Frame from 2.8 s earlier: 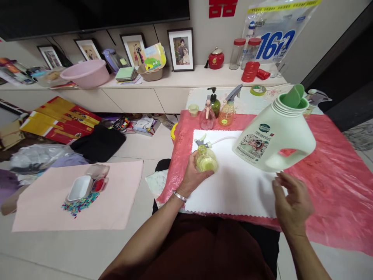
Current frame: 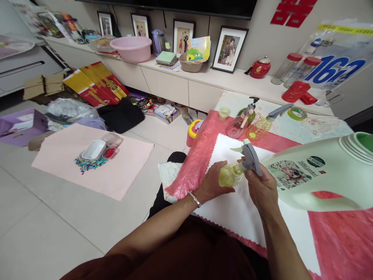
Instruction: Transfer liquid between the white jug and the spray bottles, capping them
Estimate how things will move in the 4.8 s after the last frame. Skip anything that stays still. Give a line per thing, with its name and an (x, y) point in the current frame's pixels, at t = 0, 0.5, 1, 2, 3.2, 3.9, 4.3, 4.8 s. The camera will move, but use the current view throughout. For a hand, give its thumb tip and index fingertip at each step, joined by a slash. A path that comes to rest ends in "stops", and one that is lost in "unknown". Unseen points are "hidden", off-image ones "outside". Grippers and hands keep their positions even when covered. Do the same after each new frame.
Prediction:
yellow spray bottle: (230, 175) (230, 174) (230, 175) (229, 177) (231, 175) (234, 184) (233, 184) (228, 176)
gray trigger spray head: (250, 158) (253, 156) (249, 158) (245, 164) (245, 166) stops
left hand: (238, 194)/(228, 161) (239, 195)/(228, 161) (239, 195)/(228, 162) (238, 195)/(228, 162) (240, 173)/(234, 167) (238, 174)/(237, 167) (235, 173)/(234, 169) (236, 177)/(236, 168)
right hand: (245, 170)/(243, 160) (249, 169)/(248, 159) (245, 171)/(242, 160) (240, 173)/(236, 166) (241, 175)/(239, 169) (244, 175)/(233, 167) (240, 175)/(233, 168) (238, 177)/(236, 171)

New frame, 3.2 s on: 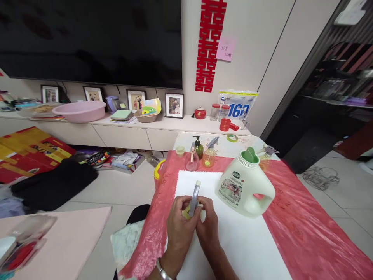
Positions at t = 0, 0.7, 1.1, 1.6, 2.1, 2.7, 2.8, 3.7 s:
yellow spray bottle: (189, 212) (193, 220) (194, 221) (189, 214) (191, 212) (192, 212) (192, 213) (195, 213)
right hand: (198, 207)/(195, 202) (199, 206)/(190, 202) (197, 208)/(193, 203) (197, 211)/(197, 205) (196, 210)/(196, 206) (192, 210)/(197, 202) (193, 210)/(196, 203) (187, 218)/(191, 200)

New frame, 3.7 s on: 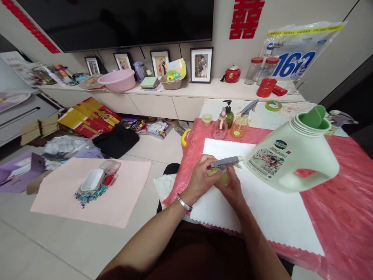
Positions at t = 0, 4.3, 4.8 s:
yellow spray bottle: (221, 176) (345, 155) (345, 155)
gray trigger spray head: (226, 163) (355, 144) (355, 144)
gray trigger spray head: (249, 107) (254, 104) (258, 97)
left hand: (222, 172)/(222, 165) (250, 111)/(248, 107) (253, 106)/(249, 105)

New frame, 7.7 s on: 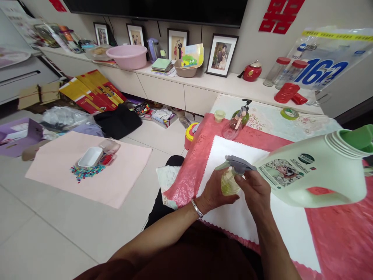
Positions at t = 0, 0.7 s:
gray trigger spray head: (238, 164) (262, 145)
left hand: (242, 197)/(240, 174) (241, 203)/(228, 168)
right hand: (235, 175)/(234, 165) (263, 157)/(262, 149)

